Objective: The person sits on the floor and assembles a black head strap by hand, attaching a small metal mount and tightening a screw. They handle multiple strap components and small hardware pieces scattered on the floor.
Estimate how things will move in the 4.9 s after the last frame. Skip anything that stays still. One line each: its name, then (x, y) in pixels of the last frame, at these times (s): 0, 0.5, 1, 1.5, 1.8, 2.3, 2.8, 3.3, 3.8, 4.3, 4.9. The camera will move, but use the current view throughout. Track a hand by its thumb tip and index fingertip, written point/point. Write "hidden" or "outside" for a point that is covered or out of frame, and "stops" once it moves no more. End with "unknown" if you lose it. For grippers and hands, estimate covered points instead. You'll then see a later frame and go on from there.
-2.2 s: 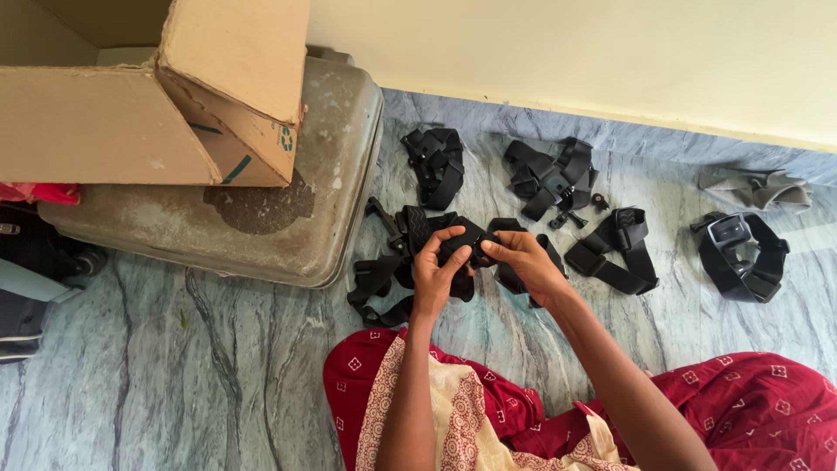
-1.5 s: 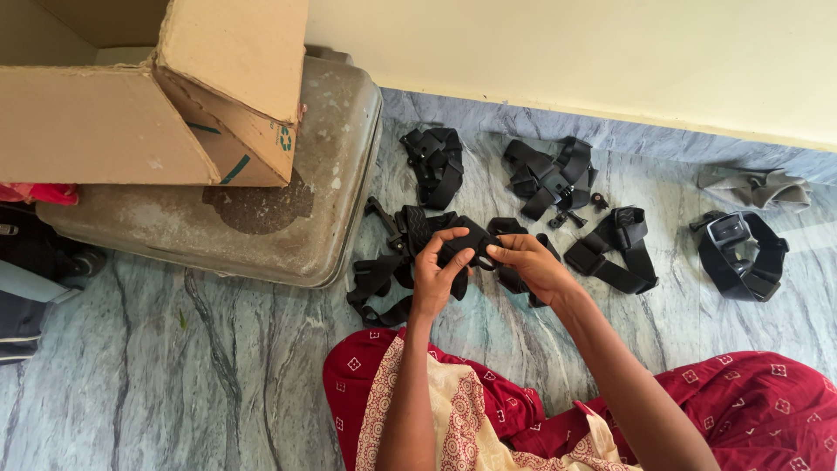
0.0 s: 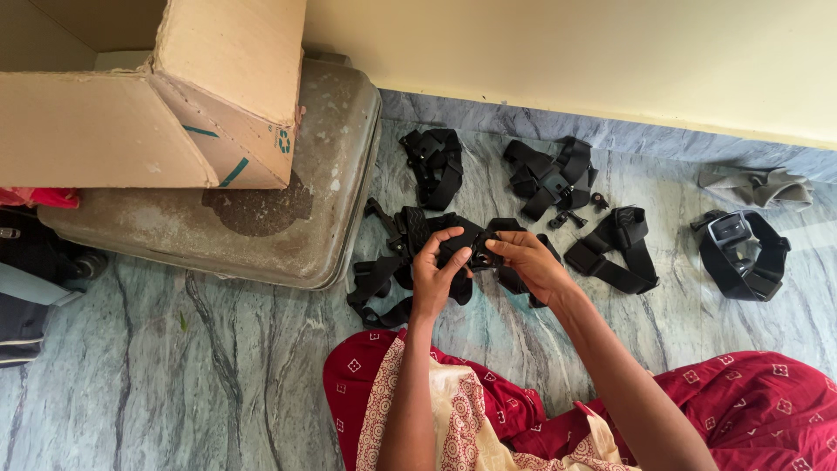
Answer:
right hand: (489, 240)/(482, 251) (480, 252)/(486, 228) (481, 261)/(485, 248) (479, 259)/(487, 243) (480, 254)/(484, 247) (480, 255)/(483, 247) (480, 255)/(484, 248) (486, 256)/(487, 249) (488, 255)/(489, 246) (485, 253)/(484, 244) (486, 256)/(483, 244)

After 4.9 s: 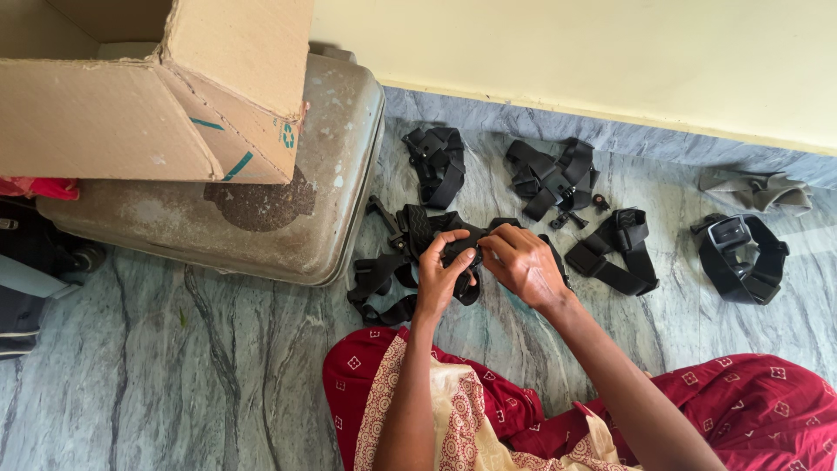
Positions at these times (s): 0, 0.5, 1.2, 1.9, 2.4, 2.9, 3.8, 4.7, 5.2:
black head strap with camera mount: (466, 245) (466, 247) (466, 250) (469, 248) (508, 256) (547, 249) (555, 250) (569, 268) (572, 264)
left hand: (472, 250)/(471, 236) (480, 257)/(475, 240) (478, 263)/(468, 248) (483, 258)/(471, 246) (515, 273)/(508, 249) (566, 272)/(557, 246) (564, 269)/(553, 240) (586, 283)/(570, 258) (592, 286)/(578, 255)
right hand: (487, 255)/(484, 242) (489, 255)/(489, 229) (486, 256)/(482, 244) (492, 245)/(498, 228) (531, 276)/(519, 236) (557, 272)/(549, 230) (577, 281)/(590, 253) (588, 272)/(605, 265) (578, 274)/(610, 254)

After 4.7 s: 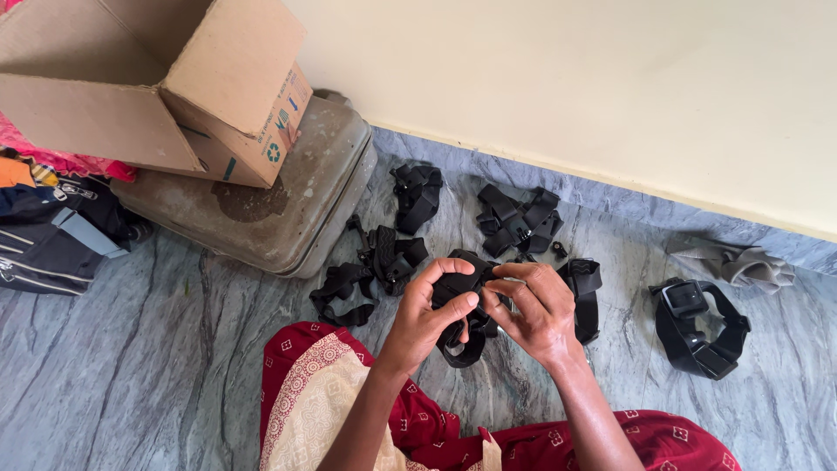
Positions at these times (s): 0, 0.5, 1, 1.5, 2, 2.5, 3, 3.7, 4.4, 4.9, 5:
left hand: (476, 297)/(472, 275) (476, 298)/(474, 271) (474, 295)/(470, 270) (478, 302)/(478, 277) (477, 306)/(479, 283) (472, 314)/(478, 288) (475, 321)/(482, 286) (474, 296)/(476, 268) (482, 309)/(490, 278) stops
right hand: (485, 289)/(493, 283) (480, 292)/(500, 274) (489, 295)/(496, 248) (500, 290)/(508, 259) (498, 291)/(504, 261) (498, 295)/(498, 262) (499, 301)/(503, 269) (491, 286)/(499, 253) (503, 292)/(505, 255) stops

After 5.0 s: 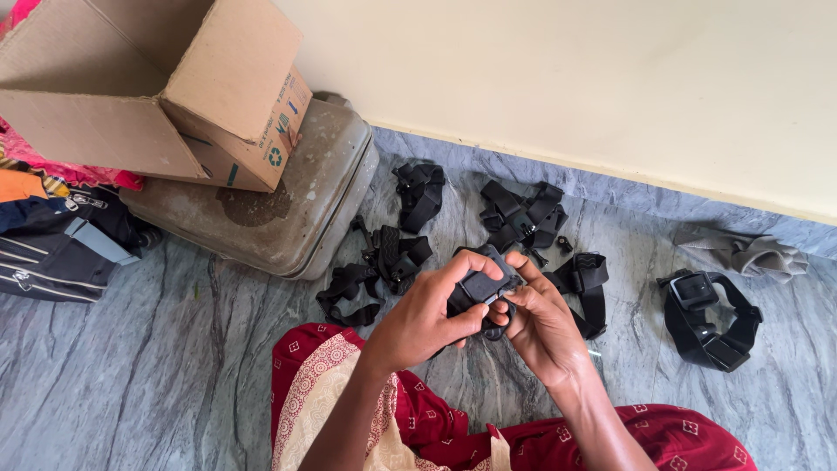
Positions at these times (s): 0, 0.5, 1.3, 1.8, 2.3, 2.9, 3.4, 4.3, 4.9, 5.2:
black head strap with camera mount: (484, 283) (485, 289) (479, 290) (477, 287) (475, 287) (471, 288) (477, 287) (474, 285) (463, 274) (445, 258)
left hand: (485, 310)/(495, 278) (489, 310)/(498, 278) (488, 312)/(489, 282) (483, 307)/(480, 282) (479, 296)/(473, 281) (467, 308)/(469, 283) (474, 309)/(477, 281) (471, 285)/(475, 280) (459, 269)/(456, 262) (424, 240)/(419, 225)
right hand: (509, 292)/(507, 257) (510, 295)/(509, 259) (497, 312)/(521, 241) (512, 297)/(515, 244) (502, 299)/(506, 256) (493, 296)/(500, 263) (499, 287)/(505, 254) (479, 309)/(476, 309) (487, 316)/(481, 310) (509, 289)/(504, 302)

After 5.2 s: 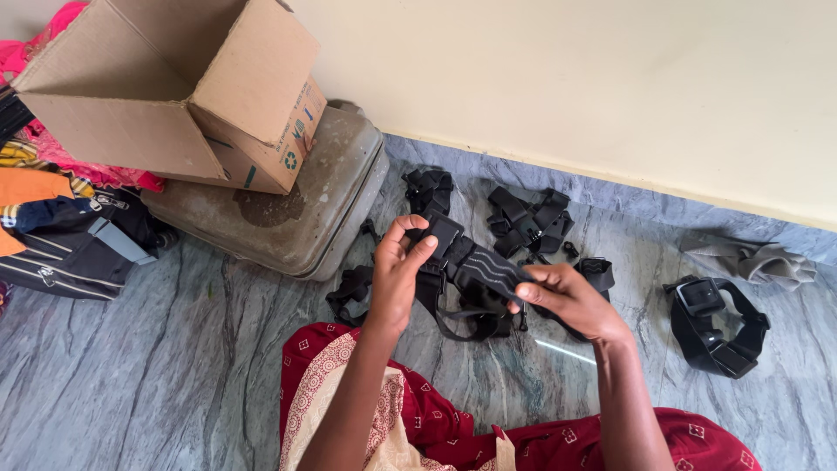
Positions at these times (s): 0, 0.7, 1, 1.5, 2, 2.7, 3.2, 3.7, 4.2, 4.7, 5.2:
black head strap with camera mount: (452, 259) (490, 271) (495, 263) (480, 265) (484, 282) (486, 284) (487, 292) (486, 288) (490, 295) stops
left hand: (433, 241)/(428, 227) (423, 264)/(463, 264) (423, 264)/(442, 252) (446, 275)/(444, 261) (452, 281)/(463, 272) (484, 288)/(475, 263) (477, 278)/(479, 271) (473, 272)/(476, 260) (477, 280)/(481, 268) (485, 286)/(481, 269) (487, 289)/(483, 275)
right hand: (515, 290)/(510, 304) (540, 257)/(525, 229) (536, 258)/(530, 211) (540, 262)/(520, 225) (503, 282)/(495, 261) (501, 274)/(506, 261) (500, 288)/(506, 267) (501, 291)/(498, 272) (506, 299)/(512, 261) (510, 289)/(515, 271) (505, 292)/(519, 258)

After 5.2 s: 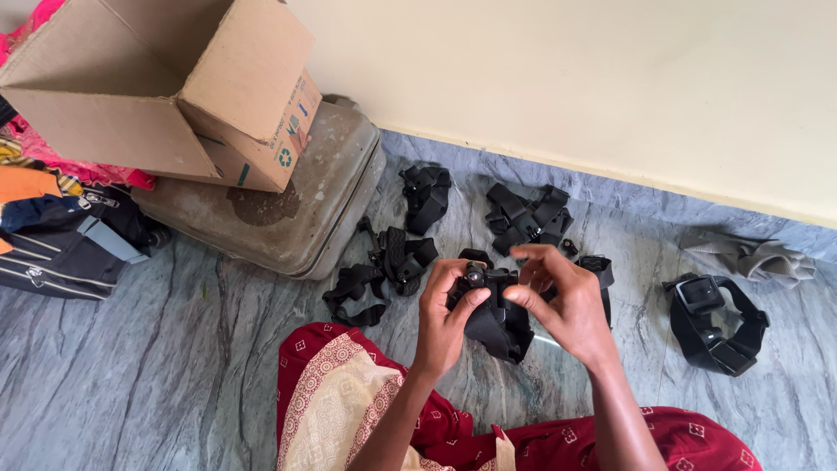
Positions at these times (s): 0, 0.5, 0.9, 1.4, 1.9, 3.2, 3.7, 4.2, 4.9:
right hand: (506, 292)/(519, 257) (509, 284)/(508, 268) (516, 292)/(512, 275) (502, 299)/(507, 259) (512, 276)/(514, 268) (502, 295)/(495, 273) (513, 291)/(514, 253) (509, 279)/(503, 272) (528, 265)/(518, 267)

